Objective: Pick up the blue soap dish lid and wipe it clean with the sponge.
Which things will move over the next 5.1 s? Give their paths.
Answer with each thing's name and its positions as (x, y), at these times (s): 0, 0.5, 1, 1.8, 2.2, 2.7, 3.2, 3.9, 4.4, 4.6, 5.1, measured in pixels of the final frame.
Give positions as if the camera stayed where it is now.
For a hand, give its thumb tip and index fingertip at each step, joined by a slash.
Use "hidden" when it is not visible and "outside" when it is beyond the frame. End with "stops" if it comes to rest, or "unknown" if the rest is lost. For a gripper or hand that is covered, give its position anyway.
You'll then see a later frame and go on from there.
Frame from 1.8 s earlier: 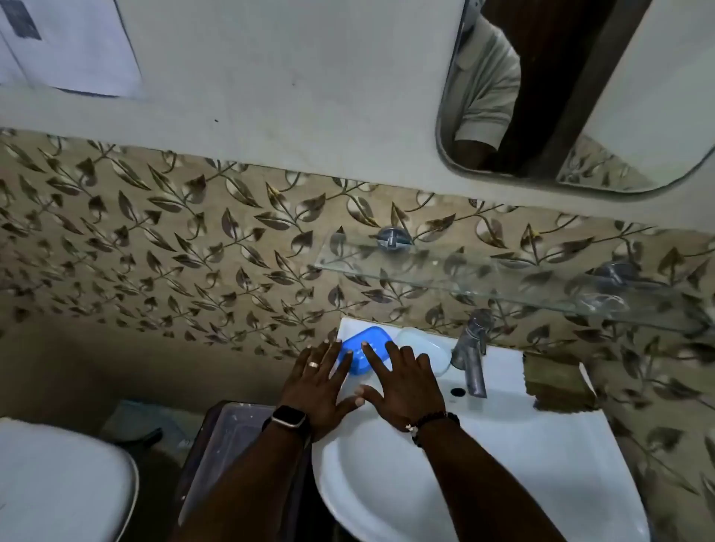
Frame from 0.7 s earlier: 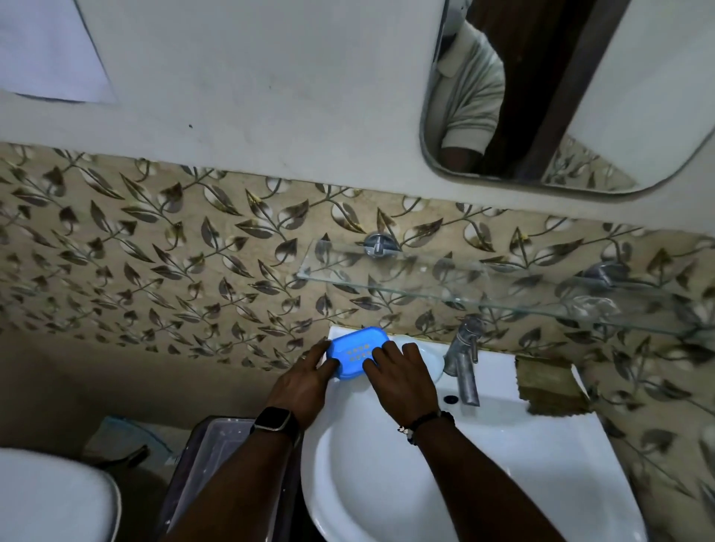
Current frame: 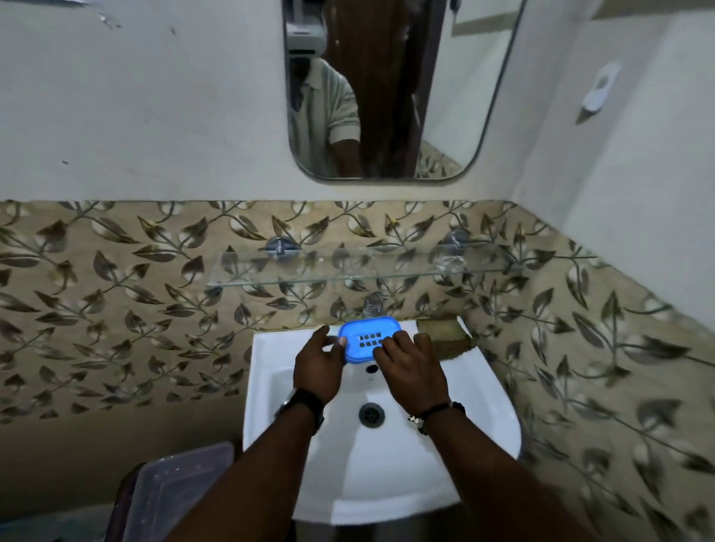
blue perforated soap dish lid: (370, 339) (383, 338) (380, 340) (393, 340) (385, 340) (369, 334) (364, 304) (358, 330) (359, 315) (367, 303) (367, 302)
olive-brown sponge cloth: (445, 336) (445, 336) (437, 328) (401, 316) (396, 311) (366, 309) (363, 317) (365, 312) (376, 320) (368, 312) (361, 312)
left hand: (340, 340)/(332, 333) (355, 338)/(359, 338) (352, 343)/(354, 338) (376, 337)/(377, 333) (365, 335)/(369, 331) (352, 322)/(358, 319) (342, 319)/(349, 311) (340, 323)/(344, 316) (330, 317)/(330, 312) (335, 318)/(338, 312) (342, 320)/(344, 313)
right hand: (395, 351)/(388, 360) (448, 345)/(441, 318) (441, 348)/(440, 342) (410, 328)/(403, 328) (412, 325)/(405, 323) (380, 327)/(362, 320) (374, 332)/(356, 334) (379, 323)/(365, 310) (387, 331)/(388, 327) (372, 345)/(354, 333) (370, 337)/(355, 330)

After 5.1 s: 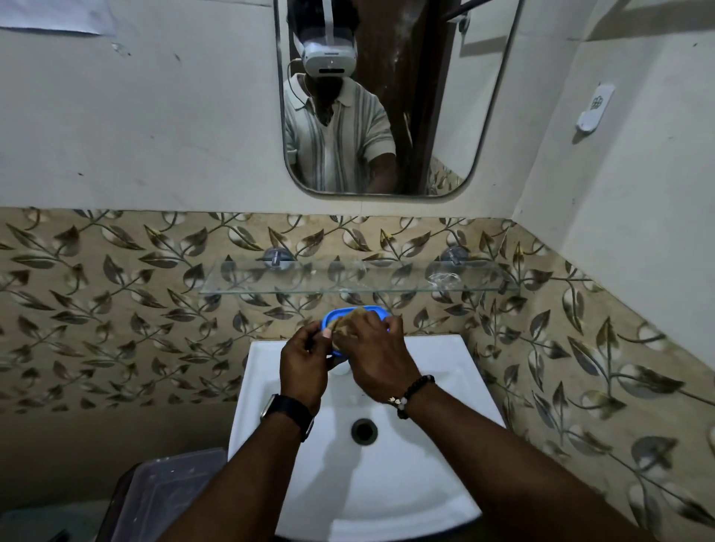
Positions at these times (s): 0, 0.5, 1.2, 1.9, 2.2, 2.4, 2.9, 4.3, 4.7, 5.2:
blue perforated soap dish lid: (353, 316) (353, 311) (343, 335) (365, 353) (377, 349) (394, 324) (388, 328) (359, 325) (373, 327) (367, 327)
olive-brown sponge cloth: (344, 325) (336, 327) (371, 333) (404, 382) (402, 316) (360, 323) (357, 328) (403, 359) (400, 359) (389, 363)
left hand: (327, 333)/(331, 325) (321, 324)/(323, 318) (320, 328)/(318, 322) (331, 328)/(341, 336) (350, 342)/(354, 353) (351, 342)/(358, 340) (340, 336)/(351, 339) (328, 324)/(334, 331) (338, 328)/(342, 315) (330, 323)/(335, 309)
right hand: (351, 351)/(338, 343) (347, 349)/(331, 342) (383, 341)/(372, 331) (398, 335)/(399, 354) (416, 321)/(412, 315) (368, 348)/(356, 332) (366, 358)/(343, 342) (420, 351)/(412, 350) (405, 336)/(407, 316) (404, 326)/(402, 330)

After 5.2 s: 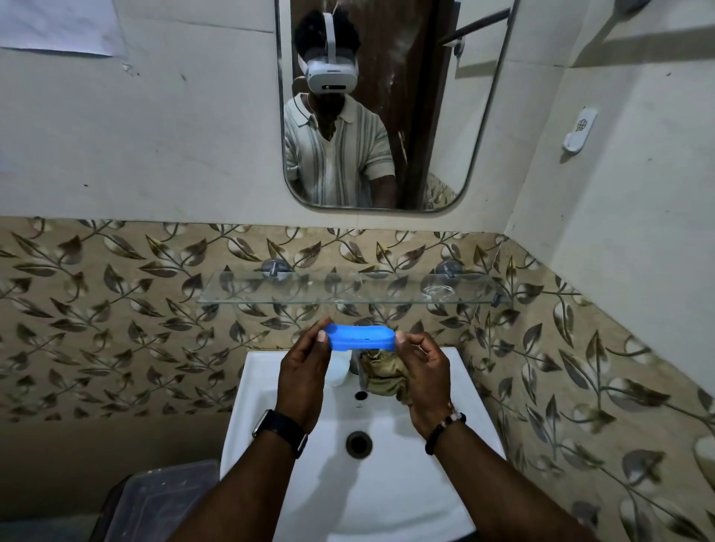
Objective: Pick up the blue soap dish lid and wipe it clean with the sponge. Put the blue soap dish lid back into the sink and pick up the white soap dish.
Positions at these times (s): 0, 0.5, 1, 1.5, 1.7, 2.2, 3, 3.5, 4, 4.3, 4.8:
blue perforated soap dish lid: (361, 338) (359, 344) (347, 350) (335, 348) (343, 350) (359, 358) (367, 355) (369, 356) (379, 345) (363, 350) (267, 347)
olive-brown sponge cloth: (382, 373) (384, 382) (359, 347) (393, 371) (403, 374) (440, 372) (428, 363) (425, 368) (445, 367) stops
left hand: (325, 333)/(330, 320) (331, 342)/(334, 335) (331, 346)/(334, 341) (310, 349)/(309, 346) (316, 349)/(317, 346) (332, 358)/(334, 356) (337, 357)/(341, 357) (339, 358)/(344, 357) (351, 345)/(355, 345) (334, 348)/(338, 347) (241, 354)/(239, 348)
right hand: (397, 337)/(395, 341) (389, 355)/(396, 345) (373, 357)/(365, 343) (398, 359)/(392, 354) (413, 361)/(410, 348) (455, 362)/(457, 346) (423, 377)/(428, 354) (425, 378)/(431, 351) (418, 337)/(419, 320) (400, 340)/(394, 326) (300, 335)/(304, 330)

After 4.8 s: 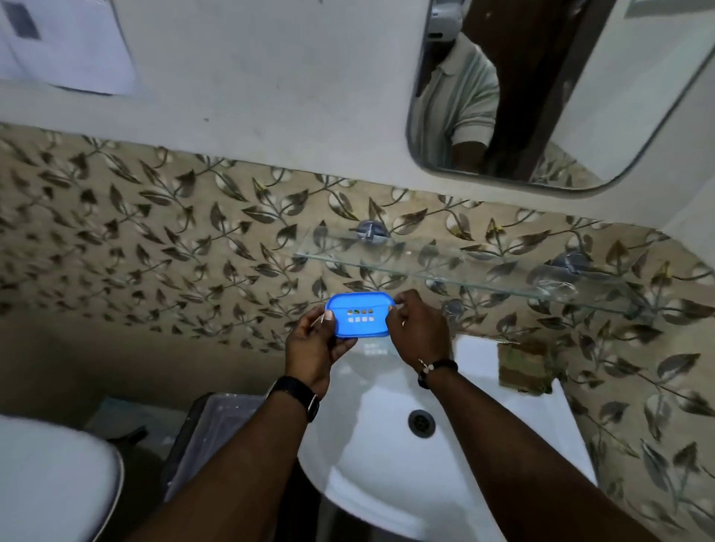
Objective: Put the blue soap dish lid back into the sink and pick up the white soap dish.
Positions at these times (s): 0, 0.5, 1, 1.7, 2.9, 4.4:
blue perforated soap dish lid: (360, 314) (348, 314) (348, 325) stops
left hand: (332, 315)/(330, 308) (338, 321)/(328, 306) (339, 335)/(321, 316) (340, 344)/(323, 325) (375, 363)/(390, 356) (424, 367)/(424, 344)
right hand: (393, 307)/(397, 303) (378, 306)/(380, 308) (369, 322)/(377, 321) (380, 329)/(386, 327) (418, 372)/(412, 376) (426, 394)/(413, 391)

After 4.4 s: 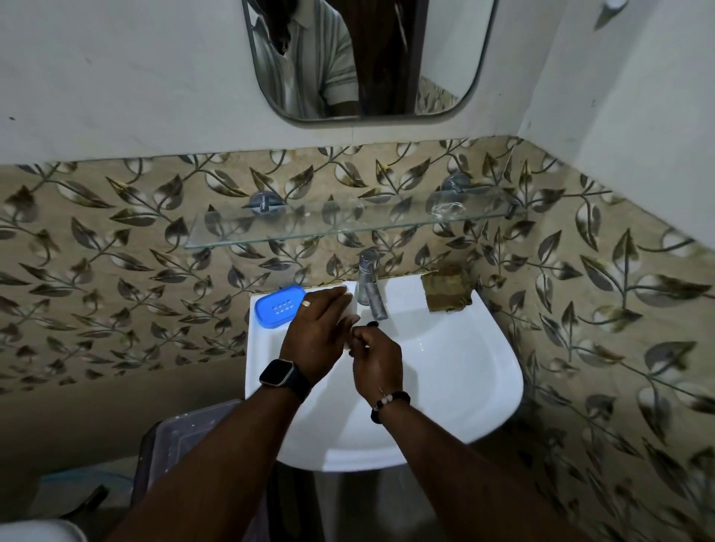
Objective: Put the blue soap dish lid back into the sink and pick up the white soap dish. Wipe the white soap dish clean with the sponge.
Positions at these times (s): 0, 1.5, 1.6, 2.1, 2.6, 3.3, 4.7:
white soap dish: hidden (382, 310) (379, 310) (379, 303) (391, 295) (358, 289) (330, 288)
olive-brown sponge cloth: (447, 288) (434, 289) (432, 291) (443, 284) (428, 258) (378, 268) (349, 287)
left hand: (349, 317)/(344, 296) (354, 314)/(357, 314) (352, 315)/(354, 314) (354, 312)/(356, 311) (369, 303)/(373, 305) (349, 296)/(358, 296) (311, 291)/(307, 278)
right hand: (360, 340)/(348, 342) (445, 292)/(446, 275) (442, 295)/(444, 277) (448, 296)/(442, 289) (433, 264)/(429, 250) (374, 288)/(366, 281) (347, 309)/(340, 290)

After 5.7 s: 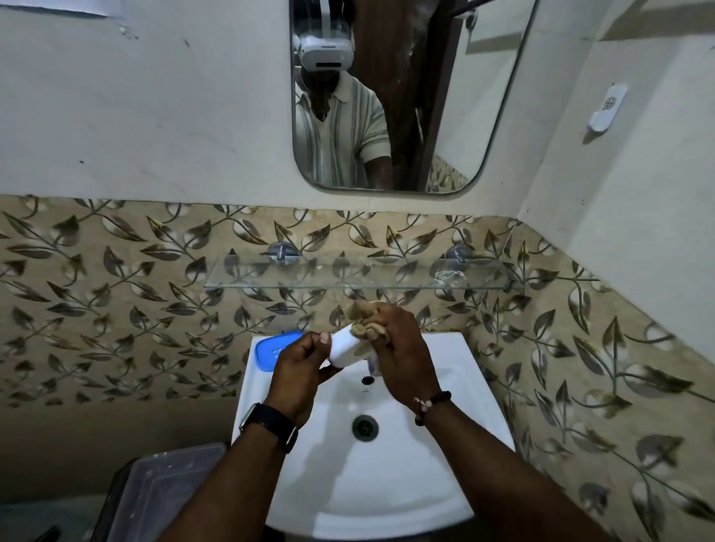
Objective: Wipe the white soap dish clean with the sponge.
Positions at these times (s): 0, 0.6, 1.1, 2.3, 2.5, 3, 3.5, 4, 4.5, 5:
white soap dish: (351, 344) (358, 312) (363, 336) (372, 345) (387, 334) (363, 350) (364, 354) (346, 359) (348, 360) (366, 369)
olive-brown sponge cloth: (366, 321) (394, 335) (391, 325) (438, 334) (364, 363) (377, 362) (370, 373) (366, 359) (392, 349) (447, 373)
left hand: (325, 334)/(337, 348) (339, 340)/(353, 337) (351, 332)/(344, 338) (367, 364)/(348, 321) (376, 371)/(362, 318) (366, 369)/(349, 324) (345, 344)/(353, 330) (323, 352)/(330, 341) (321, 353)/(329, 344) (335, 361)/(343, 353)
right hand: (375, 328)/(366, 314) (390, 315)/(383, 299) (397, 328)/(383, 302) (461, 319)/(444, 310) (360, 380)/(356, 345) (366, 375)/(375, 364) (373, 379)/(361, 372) (359, 373)/(371, 357) (401, 338)/(397, 336) (454, 366)/(450, 356)

